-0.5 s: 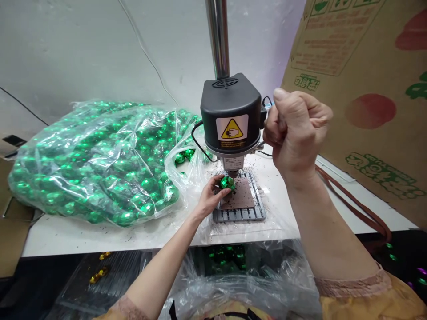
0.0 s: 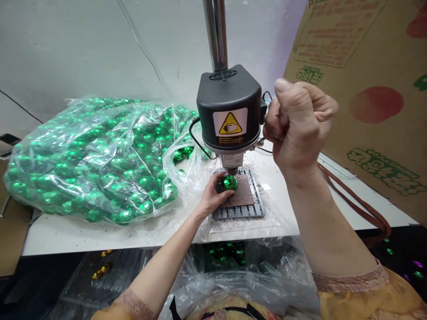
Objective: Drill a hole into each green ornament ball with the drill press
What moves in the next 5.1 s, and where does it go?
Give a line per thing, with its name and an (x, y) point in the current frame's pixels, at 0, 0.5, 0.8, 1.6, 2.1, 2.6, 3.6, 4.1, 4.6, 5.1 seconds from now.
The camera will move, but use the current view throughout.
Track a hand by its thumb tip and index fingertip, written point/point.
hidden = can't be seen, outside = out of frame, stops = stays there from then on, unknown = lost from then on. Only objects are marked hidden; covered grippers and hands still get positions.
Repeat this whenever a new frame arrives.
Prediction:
green ornament ball: hidden hidden hidden hidden hidden hidden hidden (185, 153) (202, 183) (222, 179)
metal drill press lever: (263, 138) (262, 138) (261, 139) (259, 148) (261, 151) (258, 144) (259, 142) stops
left hand: (235, 191)/(226, 174) (241, 195)/(233, 179) (241, 193)/(233, 179) (242, 192)/(233, 180) (242, 193)/(232, 180) (242, 191)/(232, 180) (186, 159)/(186, 151) (187, 158)/(187, 152) (208, 185)/(199, 174) (226, 181)/(216, 175)
right hand: (280, 67)/(289, 123) (268, 77)/(291, 125) (267, 80)/(291, 123) (282, 148)/(293, 173) (270, 165)/(294, 186) (276, 117)/(287, 156) unknown

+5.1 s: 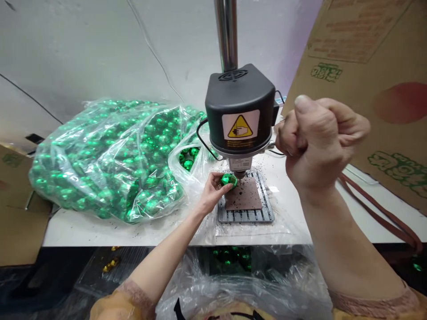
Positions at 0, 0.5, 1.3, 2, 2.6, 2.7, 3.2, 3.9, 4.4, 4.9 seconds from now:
green ornament ball: (229, 181) (235, 186) (242, 189) (242, 189) (243, 189) (242, 190) (242, 189) hidden hidden hidden
metal drill press lever: (274, 145) (276, 144) (275, 145) (271, 149) (274, 151) (273, 153) (274, 156) (269, 145) stops
left hand: (233, 184)/(223, 177) (241, 192)/(231, 179) (249, 197)/(239, 182) (248, 195)/(239, 183) (249, 195)/(239, 183) (249, 195)/(239, 183) (249, 196)/(239, 183) (241, 293)/(254, 291) (197, 167)/(197, 163) (191, 148)/(192, 150)
right hand: (293, 103)/(302, 147) (299, 92)/(303, 145) (297, 95)/(302, 145) (302, 143)/(310, 179) (283, 166)/(315, 187) (280, 169)/(312, 187) (280, 180)/(303, 198) (285, 102)/(305, 142) (284, 109)/(305, 145) (284, 106)/(299, 147)

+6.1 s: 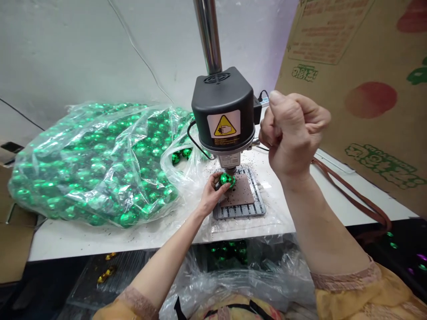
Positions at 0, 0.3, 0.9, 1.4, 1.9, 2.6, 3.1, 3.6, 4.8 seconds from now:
green ornament ball: (226, 181) (230, 181) (234, 186) (235, 186) (235, 187) (234, 187) (238, 234) hidden hidden
left hand: (229, 182)/(223, 174) (234, 187)/(227, 175) (241, 194)/(231, 180) (241, 194)/(231, 181) (241, 195)/(229, 181) (241, 195)/(231, 181) (245, 246)/(243, 231) (186, 179)/(194, 174) (222, 181)/(215, 177)
right hand: (271, 86)/(280, 135) (276, 85)/(281, 136) (273, 85)/(283, 136) (277, 138)/(292, 165) (271, 155)/(287, 174) (265, 167)/(287, 185) (266, 100)/(283, 139) (260, 98)/(286, 139) (268, 101)/(277, 139)

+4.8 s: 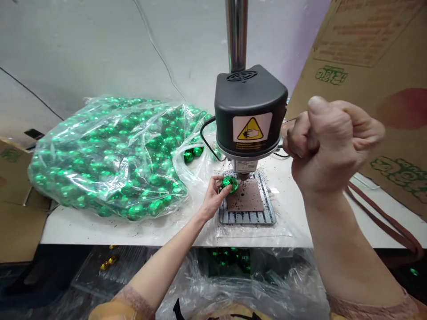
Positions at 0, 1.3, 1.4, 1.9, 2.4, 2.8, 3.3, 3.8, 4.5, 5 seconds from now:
green ornament ball: (230, 184) (244, 191) (244, 191) (244, 191) (244, 191) (242, 191) hidden hidden hidden hidden
green ornament ball: hidden hidden hidden hidden hidden hidden hidden hidden (196, 158) (210, 178)
metal drill press lever: (282, 146) (280, 152) (280, 152) (280, 154) (280, 156) (281, 148) stops
left hand: (232, 184)/(224, 179) (251, 200)/(242, 184) (251, 200)/(242, 184) (250, 199)/(242, 184) (250, 199)/(242, 184) (248, 198)/(239, 183) (220, 281)/(226, 265) (200, 166)/(205, 164) (199, 163)/(202, 159) (205, 166)/(213, 174)
right hand: (307, 103)/(311, 147) (313, 146)/(322, 178) (315, 152)/(323, 183) (295, 169)/(320, 190) (288, 178)/(310, 200) (303, 112)/(318, 155) (306, 108)/(316, 153) (303, 109)/(321, 154) (306, 113)/(307, 158) (308, 115)/(306, 157)

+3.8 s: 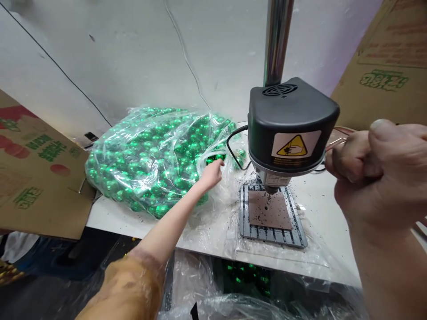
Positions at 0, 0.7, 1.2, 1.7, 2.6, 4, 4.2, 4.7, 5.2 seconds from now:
green ornament ball: hidden (218, 164) (233, 186) (246, 196) (266, 201) (269, 202) (269, 203) (269, 203) (261, 244)
metal drill press lever: (324, 162) (326, 163) (325, 163) (327, 165) (334, 164) (323, 169) (323, 171) (323, 171) (328, 163)
left hand: (223, 173)/(227, 170) (221, 169)/(224, 165) (228, 173)/(236, 181) (250, 195)/(245, 185) (272, 210)/(262, 193) (274, 212)/(265, 194) (274, 212)/(266, 194) (275, 212)/(266, 194) (267, 261)/(266, 247)
right hand: (361, 124)/(384, 175) (366, 129)/(362, 178) (368, 130)/(361, 177) (376, 128)/(365, 178) (381, 130)/(373, 179) (344, 192)/(381, 219) (337, 194)/(376, 222) (342, 192)/(370, 221) (363, 112)/(383, 161)

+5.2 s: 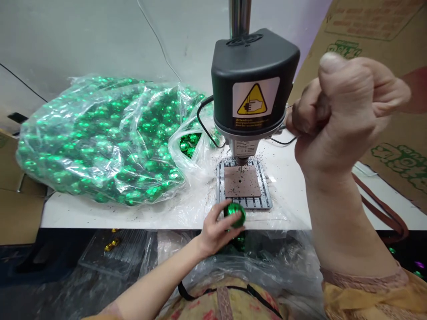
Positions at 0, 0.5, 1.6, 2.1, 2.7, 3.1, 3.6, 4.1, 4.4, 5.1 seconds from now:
green ornament ball: hidden hidden (211, 168) (224, 171) (236, 172) (239, 175) (241, 178) stops
metal drill press lever: (285, 125) (282, 126) (284, 124) (284, 125) (286, 124) (286, 124) (286, 124) (283, 129) (281, 133) (281, 135)
left hand: (239, 227)/(238, 215) (220, 238)/(230, 242) (204, 153)/(213, 159) (223, 165)/(222, 161) (239, 176)/(234, 162) (243, 183)/(237, 167) (246, 186)/(239, 170) stops
right hand: (317, 60)/(328, 117) (314, 64)/(336, 122) (320, 65)/(320, 125) (324, 65)/(322, 125) (325, 66)/(320, 127) (325, 66)/(322, 126) (325, 67)/(321, 128) (328, 102)/(323, 153) (317, 129)/(319, 164) (294, 151)/(320, 175)

